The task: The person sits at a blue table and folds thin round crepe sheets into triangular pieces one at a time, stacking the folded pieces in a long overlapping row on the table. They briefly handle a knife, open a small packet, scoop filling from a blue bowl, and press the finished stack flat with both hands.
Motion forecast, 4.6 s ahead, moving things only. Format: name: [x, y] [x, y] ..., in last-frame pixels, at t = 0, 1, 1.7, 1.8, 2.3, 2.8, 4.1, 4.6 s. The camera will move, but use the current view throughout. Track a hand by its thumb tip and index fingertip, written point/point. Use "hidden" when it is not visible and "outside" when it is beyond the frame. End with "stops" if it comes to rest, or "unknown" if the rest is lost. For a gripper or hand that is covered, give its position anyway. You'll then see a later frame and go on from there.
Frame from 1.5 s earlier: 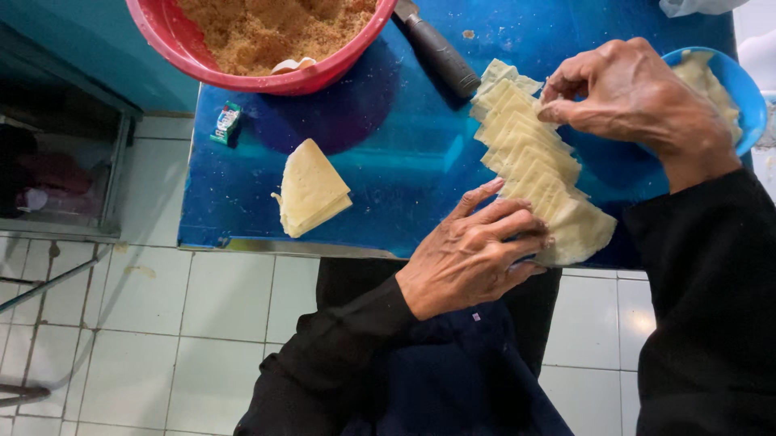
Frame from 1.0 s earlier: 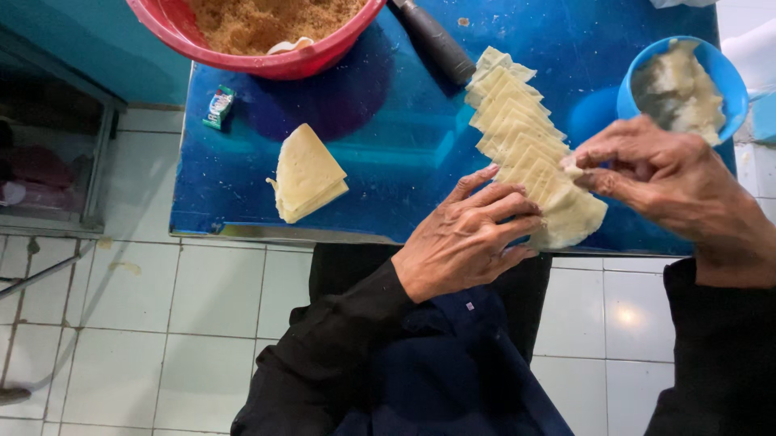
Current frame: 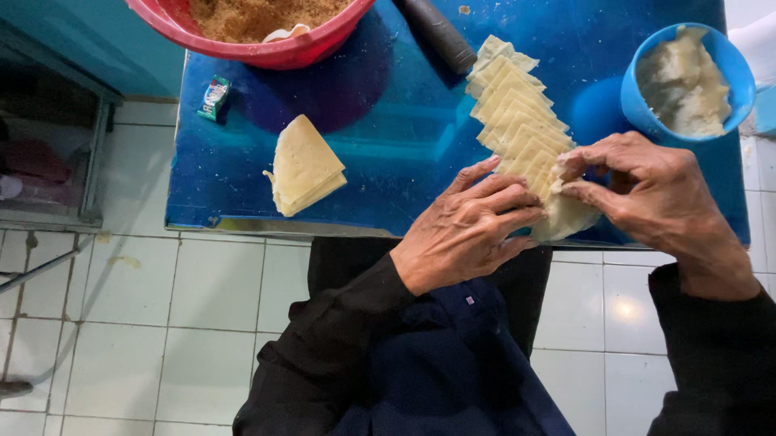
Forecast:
small lump of white paste: [558, 177] [603, 194] [598, 168] [571, 159] [544, 190] [528, 159] hidden hidden
left hand: [527, 248]/[545, 213] [521, 259]/[554, 213] [519, 256]/[553, 216] [518, 258]/[551, 215] [517, 255]/[544, 214] [515, 265]/[537, 219] [496, 181]/[502, 140] [498, 175]/[504, 135]
right hand: [573, 188]/[573, 160] [614, 195]/[615, 179] [600, 179]/[608, 154] [572, 173]/[581, 148] [556, 193]/[568, 165] [535, 163]/[556, 91] [494, 91]/[519, 23] [502, 46]/[535, 21]

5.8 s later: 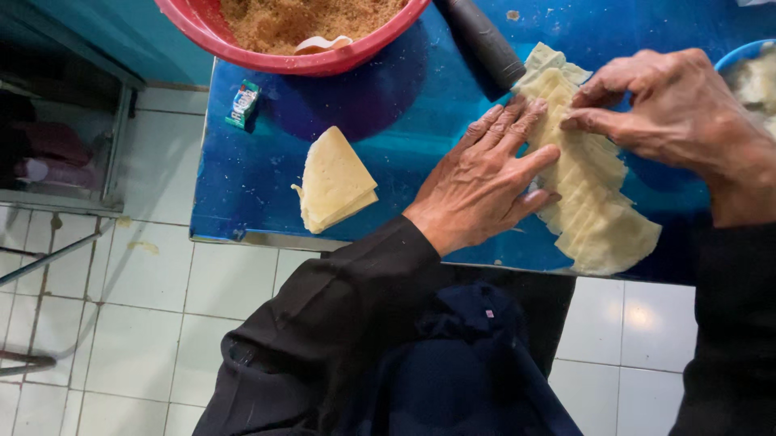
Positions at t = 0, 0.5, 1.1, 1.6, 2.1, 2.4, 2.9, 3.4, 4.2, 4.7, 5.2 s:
left hand: [551, 197]/[551, 149] [548, 200]/[551, 157] [553, 198]/[552, 153] [554, 200]/[552, 154] [550, 201]/[552, 158] [553, 201]/[550, 157] [549, 201]/[548, 161] [553, 200]/[553, 154] [550, 203]/[549, 144] [557, 275]/[577, 212] [551, 300]/[588, 232]
right hand: [573, 124]/[585, 100] [529, 72]/[547, 56] [540, 67]/[556, 49] [563, 64]/[572, 59] [567, 143]/[591, 106] [542, 84]/[561, 81] [519, 70]/[526, 65] [535, 105]/[539, 79] [607, 225]/[623, 133] [580, 196]/[605, 108] [585, 157]/[616, 69]

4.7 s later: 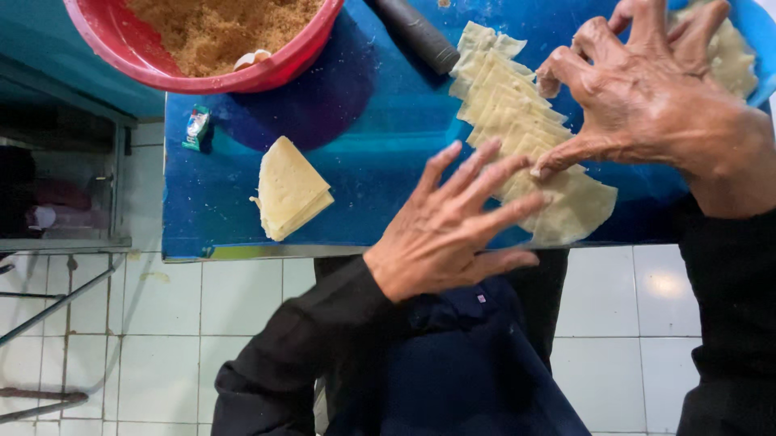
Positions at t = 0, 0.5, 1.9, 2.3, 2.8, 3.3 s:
left hand: [527, 251]/[536, 185] [526, 276]/[551, 203] [518, 282]/[549, 211] [519, 278]/[555, 212] [524, 278]/[555, 211] [515, 271]/[553, 182]
right hand: [550, 170]/[561, 78] [549, 130]/[565, 38] [480, 45]/[462, 78] [485, 50]/[474, 62] [502, 43]/[494, 24] [515, 67]/[523, 26]

